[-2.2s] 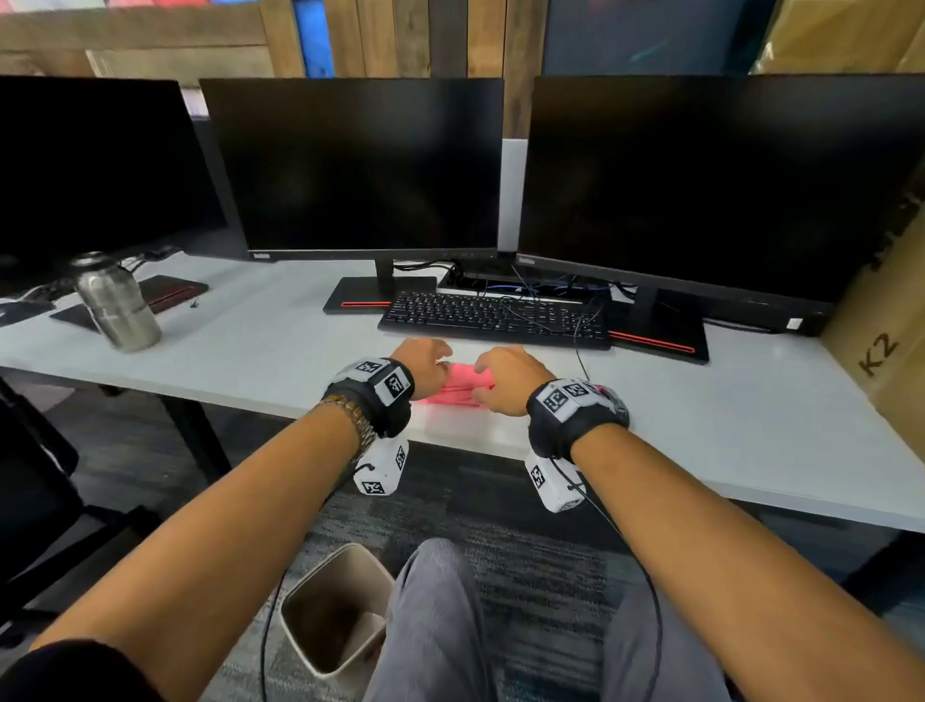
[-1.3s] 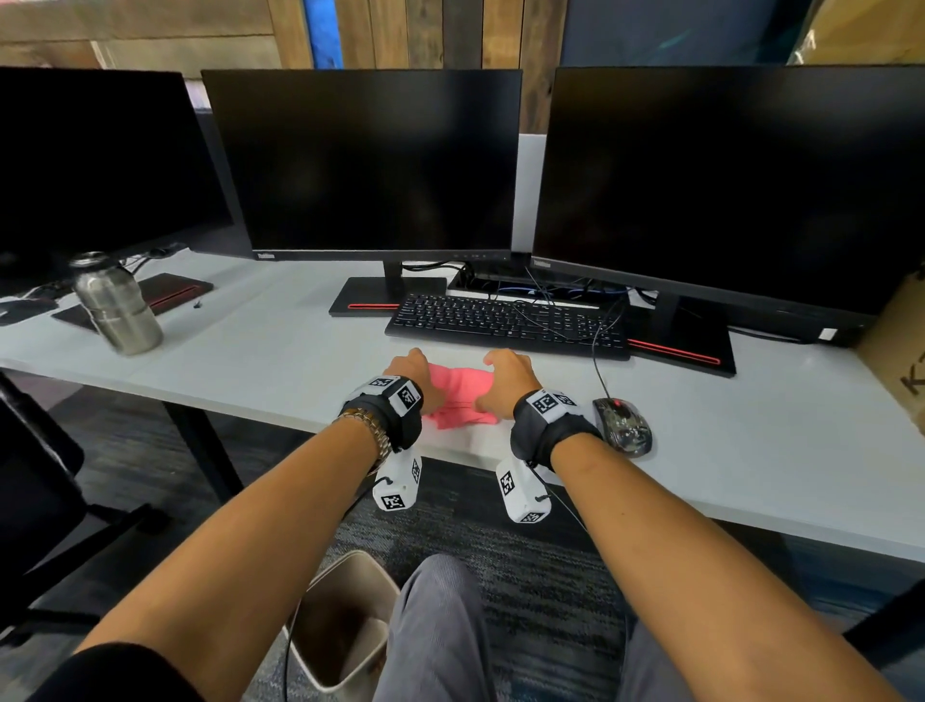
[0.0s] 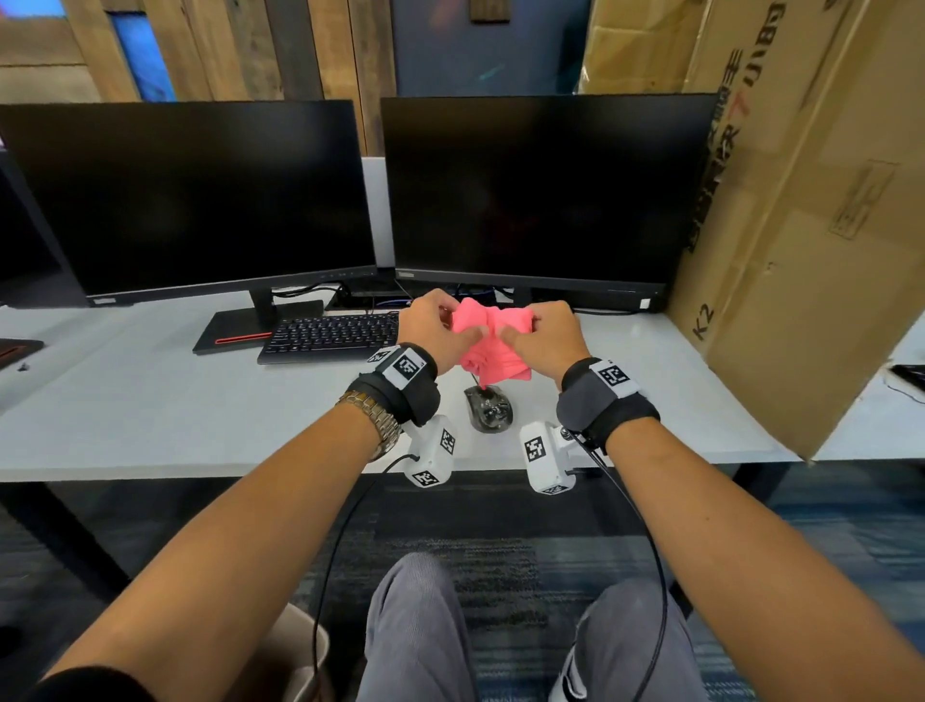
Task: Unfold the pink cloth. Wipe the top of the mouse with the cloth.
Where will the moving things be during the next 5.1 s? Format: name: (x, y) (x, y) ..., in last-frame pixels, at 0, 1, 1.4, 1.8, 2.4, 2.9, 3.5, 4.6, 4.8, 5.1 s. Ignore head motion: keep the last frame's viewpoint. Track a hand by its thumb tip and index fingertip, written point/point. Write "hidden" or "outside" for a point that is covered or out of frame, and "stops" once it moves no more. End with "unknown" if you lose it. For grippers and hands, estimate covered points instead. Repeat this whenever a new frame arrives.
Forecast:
pink cloth: (491, 340) (538, 323) (542, 328) (523, 351) (534, 347) (524, 352) (525, 342) (512, 381) stops
left hand: (483, 329)/(460, 315) (527, 287)/(521, 296) (510, 287)/(511, 308) (499, 335)/(499, 312) (510, 326)/(497, 317) (508, 330)/(503, 323) (509, 316)/(500, 329) (505, 429)/(476, 403) (506, 428)/(476, 403) (507, 428)/(476, 413)
right hand: (504, 333)/(523, 346) (534, 337)/(542, 304) (538, 327)/(531, 316) (509, 379)/(516, 318) (528, 357)/(539, 334) (515, 366)/(533, 332) (524, 351)/(509, 328) (502, 377)/(516, 385) (505, 378)/(516, 384) (512, 379)/(520, 387)

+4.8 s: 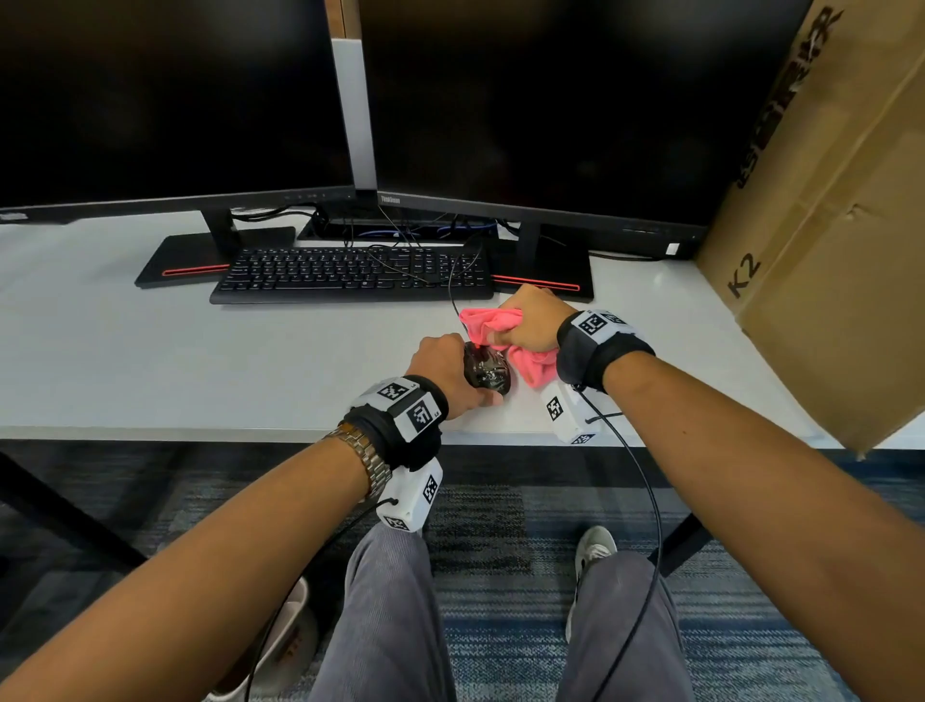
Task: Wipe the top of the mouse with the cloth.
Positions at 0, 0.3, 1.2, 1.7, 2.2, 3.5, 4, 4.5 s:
pink cloth: (509, 340) (510, 345) (521, 353) (530, 312) (519, 330) (522, 371) (529, 360) (534, 372)
black wired mouse: (486, 371) (487, 369) (486, 371) (485, 362) (488, 359) (476, 389) stops
left hand: (501, 397)/(467, 364) (503, 397)/(467, 376) (502, 396)/(466, 373) (500, 395)/(456, 359) (504, 384)/(468, 362) (491, 419)/(462, 375) (492, 420)/(463, 378) (496, 420)/(465, 384)
right hand: (504, 335)/(517, 344) (512, 337)/(521, 348) (511, 338)/(524, 356) (527, 309)/(536, 318) (510, 333)/(515, 338) (511, 364)/(527, 375) (517, 353)/(527, 367) (522, 362)/(541, 376)

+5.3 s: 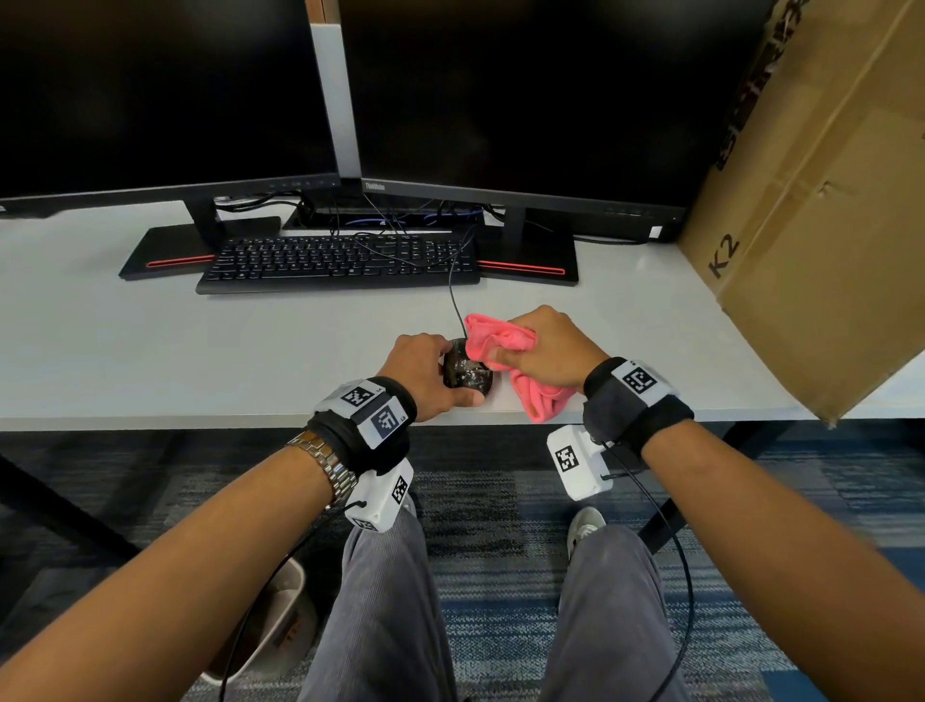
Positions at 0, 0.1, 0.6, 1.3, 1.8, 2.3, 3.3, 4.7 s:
pink cloth: (515, 362) (517, 366) (514, 359) (514, 352) (516, 337) (522, 347) (544, 354) (493, 346)
left hand: (484, 398)/(452, 362) (484, 399)/(452, 364) (486, 398)/(454, 363) (486, 397)/(456, 364) (488, 396)/(456, 367) (488, 394)/(457, 367) (486, 397)/(453, 354) (462, 298)/(453, 326)
right hand: (500, 352)/(522, 368) (498, 355)/(522, 371) (496, 351)/(517, 366) (501, 347)/(514, 359) (499, 338)/(513, 346) (506, 347)/(524, 356) (523, 347)/(524, 352) (503, 382)/(480, 351)

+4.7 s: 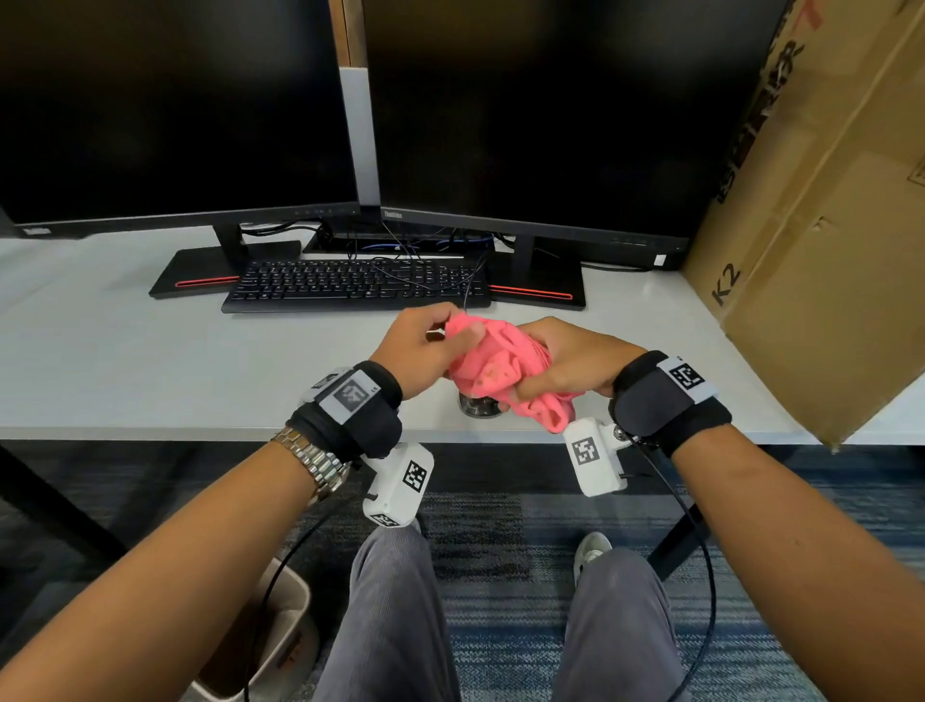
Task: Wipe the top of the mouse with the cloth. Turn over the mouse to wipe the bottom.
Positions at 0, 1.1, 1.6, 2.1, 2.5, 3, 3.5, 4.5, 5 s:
pink cloth: (504, 366) (427, 361) (419, 354) (429, 346) (427, 343) (447, 333) (453, 335) (462, 349) (462, 354)
left hand: (476, 321)/(467, 347) (444, 327)/(436, 332) (422, 324)/(448, 319) (437, 333)/(435, 332) (445, 340)/(443, 339) (468, 337)/(449, 330) (467, 336)/(450, 324) (470, 358)/(459, 351) (476, 361)/(462, 365)
right hand: (514, 401)/(492, 371) (447, 350)/(453, 291) (532, 358)/(508, 334) (468, 400)/(508, 358) (477, 422)/(495, 320) (482, 418)/(494, 322) stops

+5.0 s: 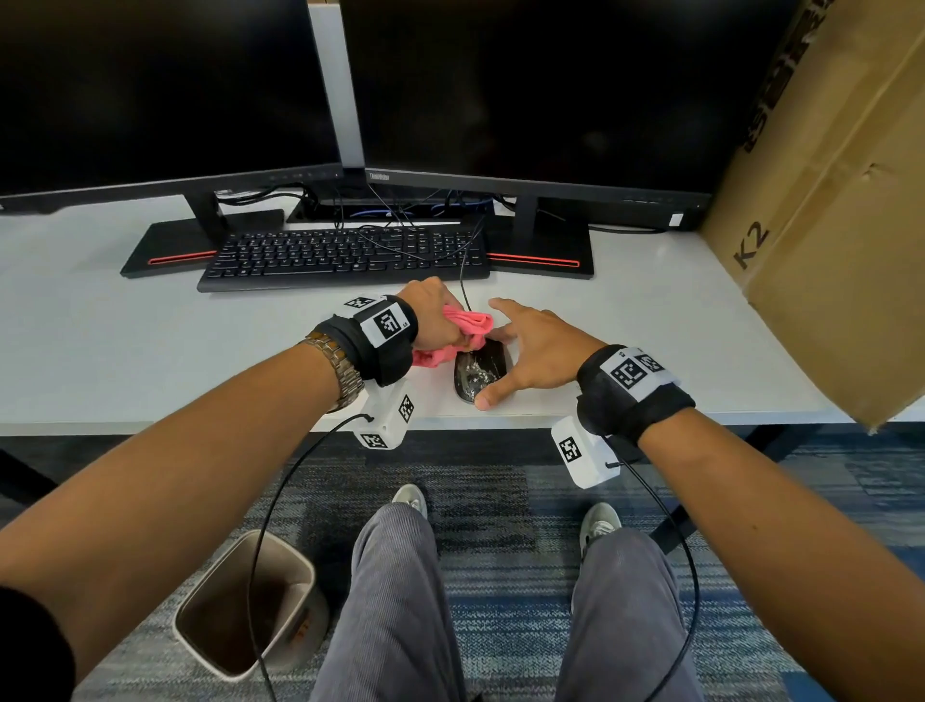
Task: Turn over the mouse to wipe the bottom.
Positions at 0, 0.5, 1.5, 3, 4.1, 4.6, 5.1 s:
pink cloth: (457, 333) (452, 338) (425, 315) (440, 337) (439, 344) (429, 347) (433, 354)
left hand: (473, 340)/(457, 345) (464, 345)/(467, 334) (434, 309)/(432, 313) (455, 341)/(437, 342) (449, 346)/(442, 349) (454, 339)/(430, 353) (451, 338)/(424, 354)

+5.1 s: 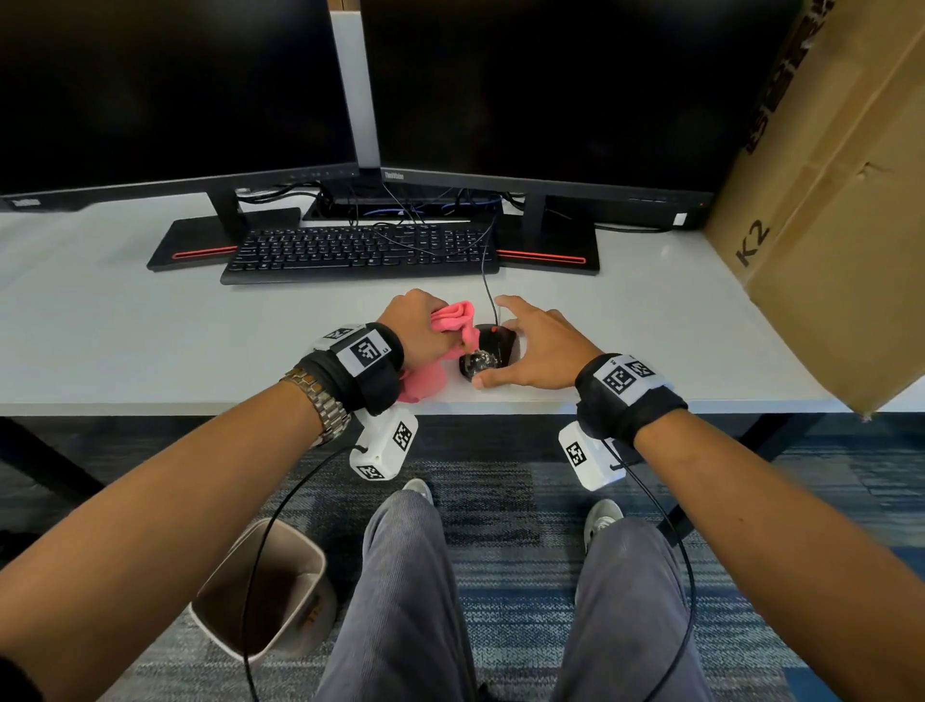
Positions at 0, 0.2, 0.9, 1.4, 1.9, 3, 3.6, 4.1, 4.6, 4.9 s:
pink cloth: (447, 342) (445, 337) (441, 350) (425, 335) (431, 336) (429, 347) (420, 338) (420, 354) (449, 335) (454, 344)
left hand: (464, 327)/(438, 342) (458, 324)/(437, 335) (454, 340)/(435, 354) (436, 320)/(419, 330) (456, 323)/(429, 334) (451, 337)/(442, 331) (429, 328)/(408, 331) (436, 340)/(407, 340) (464, 322)/(441, 329) (469, 335)/(437, 340)
right hand: (475, 382)/(498, 302) (477, 382)/(499, 303) (476, 384)/(503, 304) (522, 338)/(522, 337) (508, 373)/(469, 297) (491, 376)/(465, 290) stops

